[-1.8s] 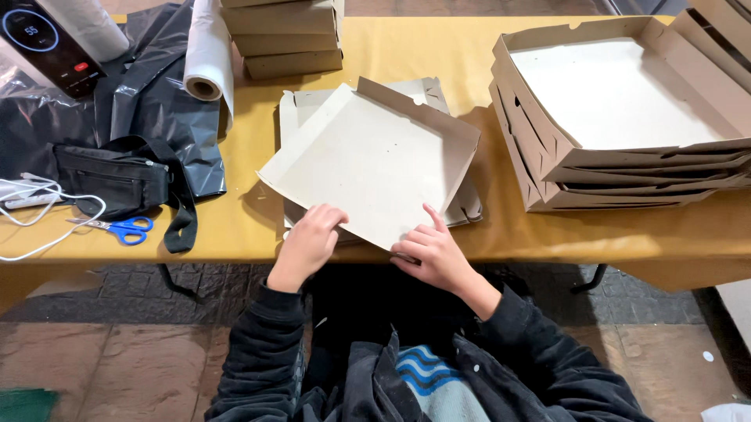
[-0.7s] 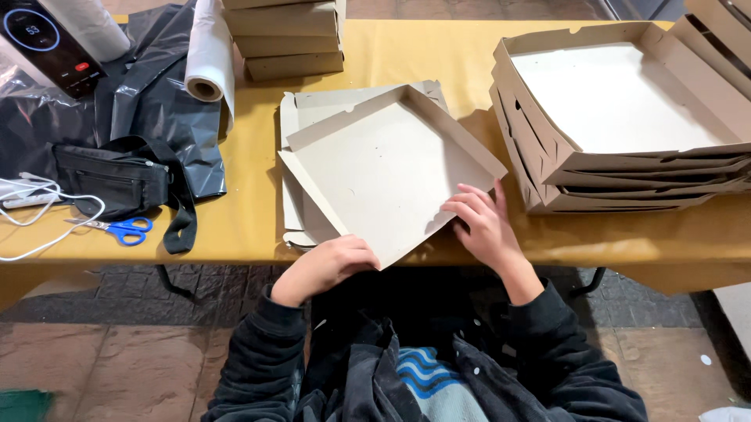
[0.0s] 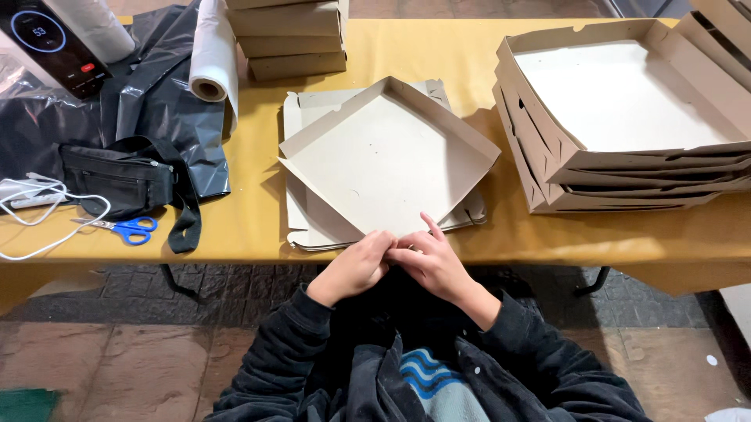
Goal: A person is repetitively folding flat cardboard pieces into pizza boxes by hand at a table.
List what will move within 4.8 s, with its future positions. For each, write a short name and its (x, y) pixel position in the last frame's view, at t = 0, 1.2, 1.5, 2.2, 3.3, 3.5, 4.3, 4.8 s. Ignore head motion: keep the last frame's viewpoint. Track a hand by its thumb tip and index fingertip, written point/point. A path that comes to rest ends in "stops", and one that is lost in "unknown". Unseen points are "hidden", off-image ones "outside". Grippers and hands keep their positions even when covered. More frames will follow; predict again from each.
cardboard pizza box tray: (390, 162) (388, 164) (392, 161) (398, 158) (652, 92) (667, 86) (664, 75) (649, 79)
left hand: (385, 262)/(393, 254) (318, 222)/(324, 219) (307, 222)/(311, 223) (324, 236)/(314, 236) (532, 167)/(523, 164) (564, 146)/(556, 147) (595, 129)/(597, 130) (585, 147)/(606, 131)
right hand: (394, 259)/(387, 253) (441, 243)/(439, 237) (461, 232)/(461, 225) (486, 209)/(486, 205) (737, 156)/(750, 166) outside outside outside

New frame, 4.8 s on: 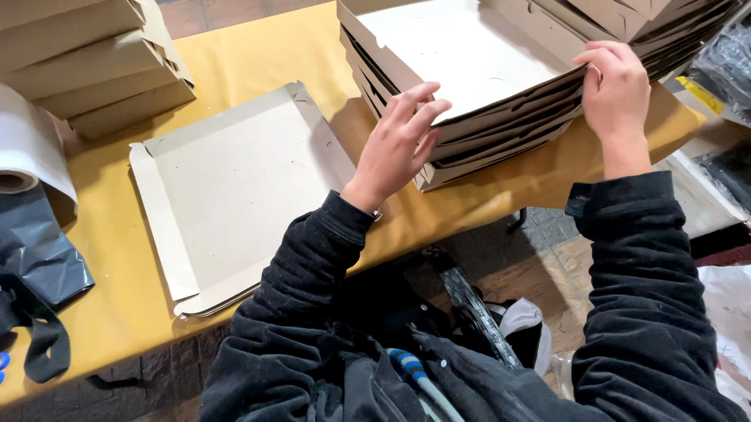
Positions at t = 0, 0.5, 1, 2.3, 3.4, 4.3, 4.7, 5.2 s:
cardboard pizza box tray: (464, 49) (427, 70) stops
stack of folded cardboard trays: (493, 138) (493, 138) (493, 138) (484, 139) (448, 87) stops
left hand: (436, 128)/(447, 109) (382, 182)/(385, 147) (301, 263)/(297, 236) (270, 283)/(263, 262) (266, 281)/(264, 265) (260, 263)/(268, 246) (261, 267)/(254, 255) (269, 267)/(265, 259)
right hand: (599, 67)/(577, 62) (535, 90)/(530, 77) (375, 197)/(368, 193) (471, 184)/(499, 162) (423, 148)/(442, 118) (361, 219)/(358, 214) (362, 220)/(355, 214) (361, 229)/(354, 220)

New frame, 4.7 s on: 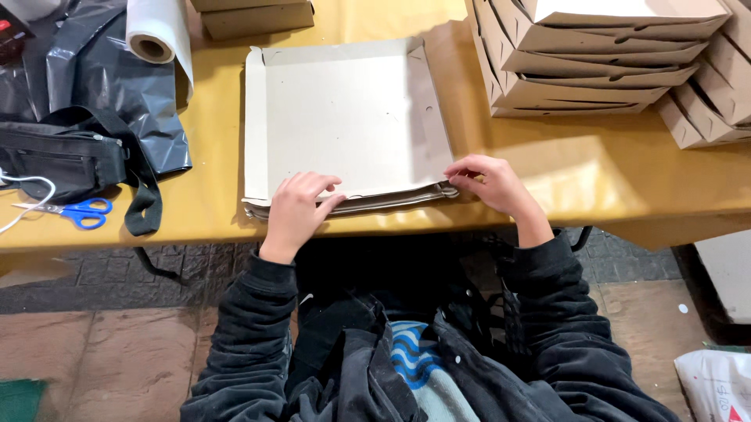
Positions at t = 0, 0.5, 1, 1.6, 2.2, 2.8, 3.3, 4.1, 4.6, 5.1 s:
cardboard pizza box tray: (345, 120) (345, 120) (345, 117) (345, 118) (347, 120) (346, 119) (346, 117) (353, 134) (350, 129) (348, 120)
left hand: (343, 196)/(340, 183) (350, 198)/(347, 190) (345, 191)/(353, 193) (341, 188)/(357, 186) (350, 195)/(364, 196) (337, 199)/(344, 184) (265, 198)/(270, 197) (344, 240)/(347, 243) (402, 227)/(413, 219) (393, 212)/(397, 191)
right hand: (451, 180)/(446, 173) (448, 189)/(444, 178) (452, 185)/(445, 173) (455, 184)/(448, 167) (444, 170)/(441, 163) (436, 171)/(435, 166) (435, 172)/(437, 168) (472, 157)/(470, 150) (436, 189)/(426, 163) (404, 219)/(400, 213)

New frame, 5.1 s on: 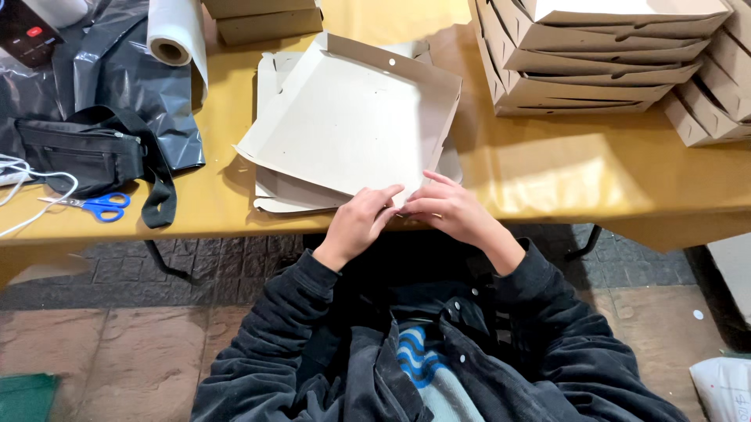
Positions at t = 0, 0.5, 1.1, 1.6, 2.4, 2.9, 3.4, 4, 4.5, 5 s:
cardboard pizza box tray: (354, 121) (355, 120) (355, 121) (366, 122) (374, 130) (363, 122) (364, 120) (362, 124) (367, 129) (380, 128)
left hand: (397, 210)/(401, 189) (344, 193)/(348, 187) (356, 195)/(356, 194) (300, 191)/(304, 187) (350, 226)/(354, 227) (367, 219)/(390, 217) (362, 212)/(382, 200) (363, 206)/(361, 206) (353, 208)/(354, 204) (285, 194)/(295, 195)
right hand: (408, 216)/(404, 210) (406, 214)/(403, 208) (416, 209)/(414, 205) (441, 194)/(450, 190) (472, 167)/(471, 144) (413, 203)/(409, 186) (391, 223)/(379, 219) (395, 219)/(386, 217) (391, 220)/(395, 213) (441, 205)/(441, 198)

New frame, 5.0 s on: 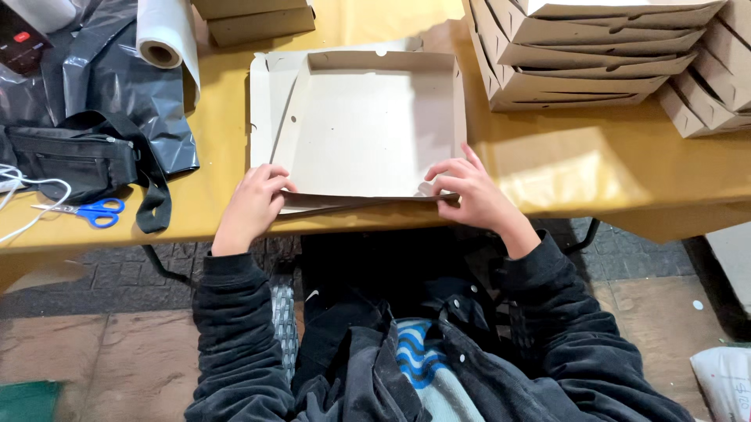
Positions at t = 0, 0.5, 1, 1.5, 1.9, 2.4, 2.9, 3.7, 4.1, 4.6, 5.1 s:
cardboard pizza box tray: (373, 127) (375, 127) (380, 128) (380, 126) (379, 126) (382, 123) (376, 119) (378, 118) (381, 114) (371, 114) (363, 79)
left hand: (279, 196)/(290, 197) (349, 229)/(345, 226) (371, 230)/(372, 227) (370, 233)/(374, 216) (358, 224)/(373, 211) (357, 204)/(367, 208) (357, 202)/(363, 203) (372, 203)/(365, 205) (386, 230)/(374, 211) (352, 207)/(345, 200) (357, 209)/(352, 203)
right hand: (437, 203)/(436, 196) (452, 173)/(449, 159) (399, 213)/(397, 205) (376, 231)/(373, 222) (375, 225)/(372, 215) (374, 218)/(371, 209) (381, 224)/(377, 220) (381, 223)/(378, 212) (379, 217)/(380, 203) (435, 167)/(434, 153) (463, 133)/(463, 130)

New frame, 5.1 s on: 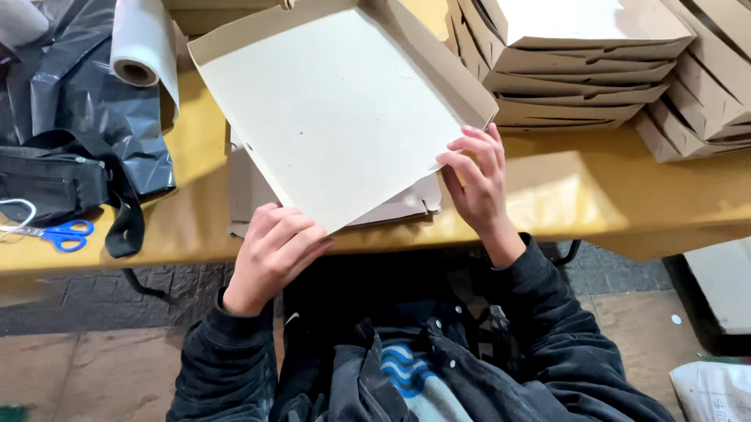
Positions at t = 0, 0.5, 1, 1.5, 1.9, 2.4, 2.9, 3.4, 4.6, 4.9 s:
cardboard pizza box tray: (338, 105) outside outside outside outside (581, 14) stops
cardboard pizza box blank: (329, 164) (329, 164) (329, 164) (329, 164) (329, 164) (329, 164) (329, 164) (329, 164) (329, 138) (328, 139)
left hand: (330, 238)/(325, 232) (423, 114)/(419, 114) (529, 13)/(512, 6) (527, 21)/(515, 15) (529, 9)/(528, 7) (473, 66)/(477, 50) (379, 182)/(385, 165) (321, 246)/(331, 218) (311, 205)/(310, 206) (316, 207)/(316, 208)
right hand: (440, 159)/(440, 157) (523, 120)/(549, 98) (504, 133)/(512, 115) (496, 135)/(505, 115) (489, 139)/(498, 118) (484, 146)/(490, 125) (473, 158)/(474, 143) (446, 186)/(434, 164) (428, 186)/(426, 181) (421, 185)/(421, 171)

